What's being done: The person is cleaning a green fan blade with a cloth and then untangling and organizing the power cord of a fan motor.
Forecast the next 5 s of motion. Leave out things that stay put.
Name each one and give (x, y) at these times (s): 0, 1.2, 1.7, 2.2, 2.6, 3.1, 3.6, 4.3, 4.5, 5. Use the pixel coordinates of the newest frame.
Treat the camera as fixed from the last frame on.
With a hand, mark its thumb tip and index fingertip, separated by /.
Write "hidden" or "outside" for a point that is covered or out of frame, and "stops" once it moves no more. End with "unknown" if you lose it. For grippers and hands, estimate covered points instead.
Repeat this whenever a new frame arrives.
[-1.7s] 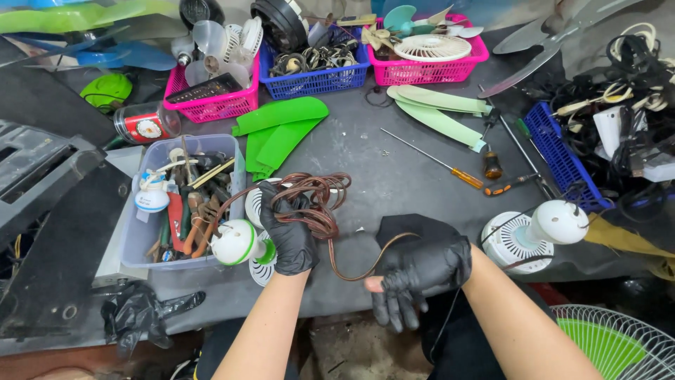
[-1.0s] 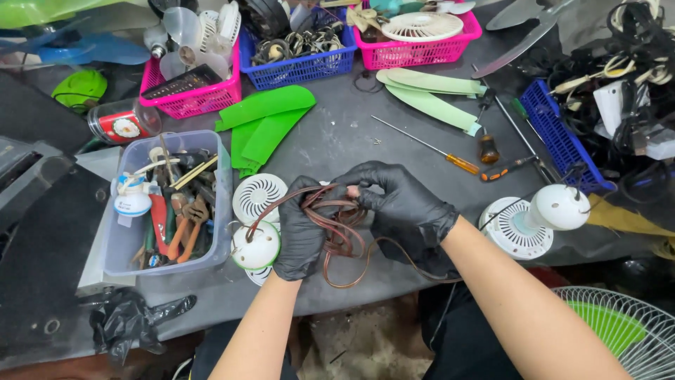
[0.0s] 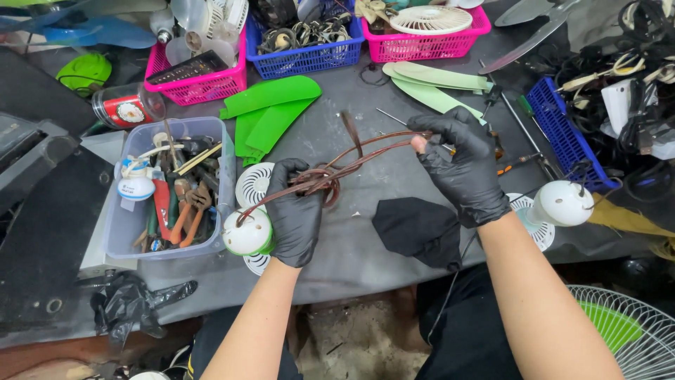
brown power cord: (329, 177) (338, 201) (336, 193) (329, 193) (322, 184) (316, 183) (346, 190) (384, 164) (365, 170) (355, 180)
left hand: (326, 180)/(308, 165) (347, 194)/(322, 166) (322, 175)/(299, 164) (300, 153)/(288, 153) (300, 166)/(281, 165) (307, 168)/(293, 159) (319, 183)/(326, 158) (366, 184)/(354, 196) (364, 180)/(355, 174) (346, 172)/(344, 175)
right hand: (406, 138)/(412, 126) (381, 180)/(385, 170) (527, 86)/(493, 96) (525, 88)/(503, 92) (511, 95)/(504, 94) (409, 133)/(404, 126) (332, 212)/(348, 135) (378, 155)/(389, 132) (371, 167)/(377, 126) (363, 168)/(358, 144)

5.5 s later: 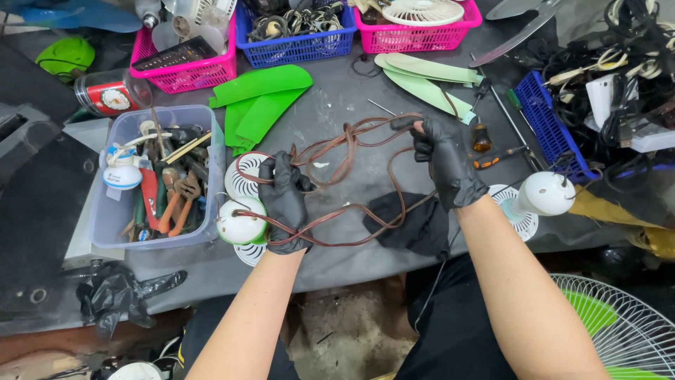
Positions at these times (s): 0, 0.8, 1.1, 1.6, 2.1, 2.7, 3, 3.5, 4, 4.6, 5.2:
brown power cord: (343, 158) (354, 204) (357, 212) (365, 175) (343, 182) (369, 170) (362, 184) (336, 173) (388, 201) (397, 175) (379, 182)
left hand: (284, 154)/(289, 159) (275, 155)/(284, 159) (266, 156)/(266, 150) (328, 165)/(277, 156) (326, 163)/(322, 163) (247, 165)/(241, 158) (248, 162)/(245, 155) (330, 158)/(323, 142) (335, 239)/(333, 225) (402, 298)/(382, 296) (338, 205)/(335, 187)
right hand: (416, 119)/(408, 116) (378, 183)/(367, 146) (362, 190)/(359, 178) (382, 140)/(386, 135) (339, 177)/(331, 170) (455, 89)/(447, 101) (411, 139)/(414, 135) (320, 185)/(308, 169) (419, 121)/(412, 147) (323, 208)/(312, 201) (361, 198)/(359, 190)

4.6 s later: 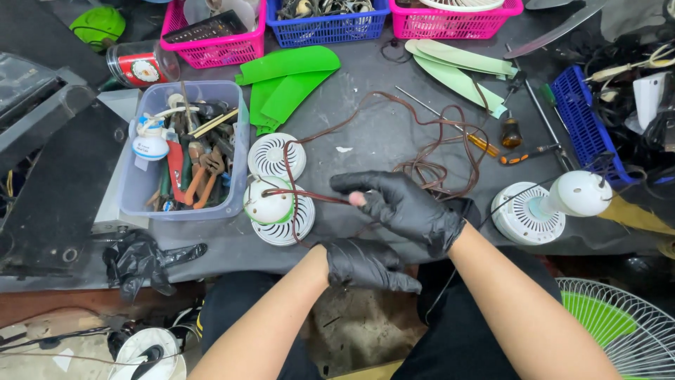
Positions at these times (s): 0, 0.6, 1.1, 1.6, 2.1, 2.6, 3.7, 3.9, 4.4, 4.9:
brown power cord: (427, 164) (405, 170) (389, 148) (395, 141) (379, 129) (414, 139) (423, 162) (418, 162) (423, 154) (414, 152)
left hand: (422, 289)/(400, 285) (363, 191)/(361, 173) (373, 182)/(373, 162) (377, 177)/(377, 160) (298, 143)/(312, 138) (242, 146)/(253, 140) (332, 175)/(329, 154) (300, 168)/(329, 158) (385, 200)/(387, 153) (367, 182)/(360, 142)
right hand: (349, 193)/(337, 185) (385, 185)/(384, 177) (395, 145)/(397, 141) (392, 149)/(390, 141) (405, 149)/(400, 150) (483, 99)/(484, 125) (348, 201)/(355, 224) (374, 194)/(377, 212) (396, 155)/(395, 170) (386, 161)/(392, 146)

